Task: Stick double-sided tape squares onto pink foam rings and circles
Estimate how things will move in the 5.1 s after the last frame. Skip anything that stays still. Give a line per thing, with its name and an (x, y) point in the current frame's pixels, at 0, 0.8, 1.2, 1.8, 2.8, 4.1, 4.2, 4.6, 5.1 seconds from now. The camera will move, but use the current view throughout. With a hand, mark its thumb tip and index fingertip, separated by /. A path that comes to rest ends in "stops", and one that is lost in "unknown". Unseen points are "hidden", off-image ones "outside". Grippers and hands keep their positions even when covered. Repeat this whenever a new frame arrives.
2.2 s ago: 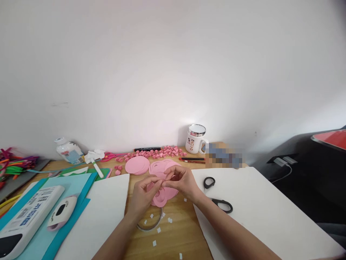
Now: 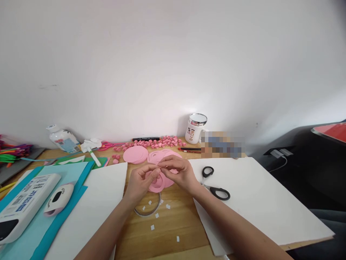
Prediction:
left hand: (160, 171)/(162, 171) (159, 168)/(160, 181) (160, 169)/(161, 181) stops
right hand: (162, 171)/(158, 167) (166, 165)/(165, 158) (165, 167)/(166, 161) (165, 166)/(164, 164) stops

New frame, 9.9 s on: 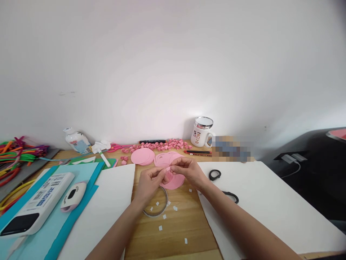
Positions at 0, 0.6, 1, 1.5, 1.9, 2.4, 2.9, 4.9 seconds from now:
right hand: (173, 169)/(172, 166) (173, 168)/(171, 165) (173, 168)/(171, 164) (173, 169)/(172, 166) (173, 169)/(173, 166) (173, 168)/(173, 165) (174, 167)/(171, 164) (177, 164)/(177, 161)

